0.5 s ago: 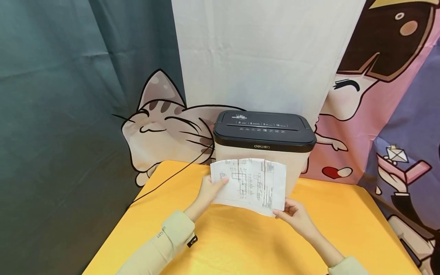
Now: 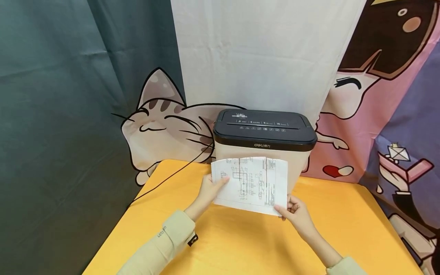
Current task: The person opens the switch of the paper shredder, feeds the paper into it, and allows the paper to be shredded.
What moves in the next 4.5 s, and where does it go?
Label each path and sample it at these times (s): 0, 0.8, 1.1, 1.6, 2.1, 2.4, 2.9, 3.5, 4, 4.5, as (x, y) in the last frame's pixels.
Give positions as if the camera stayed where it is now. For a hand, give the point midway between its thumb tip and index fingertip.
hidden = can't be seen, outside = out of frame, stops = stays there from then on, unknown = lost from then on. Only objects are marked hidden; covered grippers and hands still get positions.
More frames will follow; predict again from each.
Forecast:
printed white paper sheets: (250, 185) (252, 181) (253, 179) (252, 173) (256, 162) (258, 151) (264, 127) (266, 103) (266, 106) (265, 110)
left hand: (228, 177) (229, 172) (229, 171) (228, 166) (230, 156) (230, 148) (233, 123) (233, 97) (235, 103) (235, 107)
right hand: (276, 208) (276, 202) (282, 208) (289, 192) (291, 174) (295, 162) (304, 135) (306, 111) (302, 112) (300, 118)

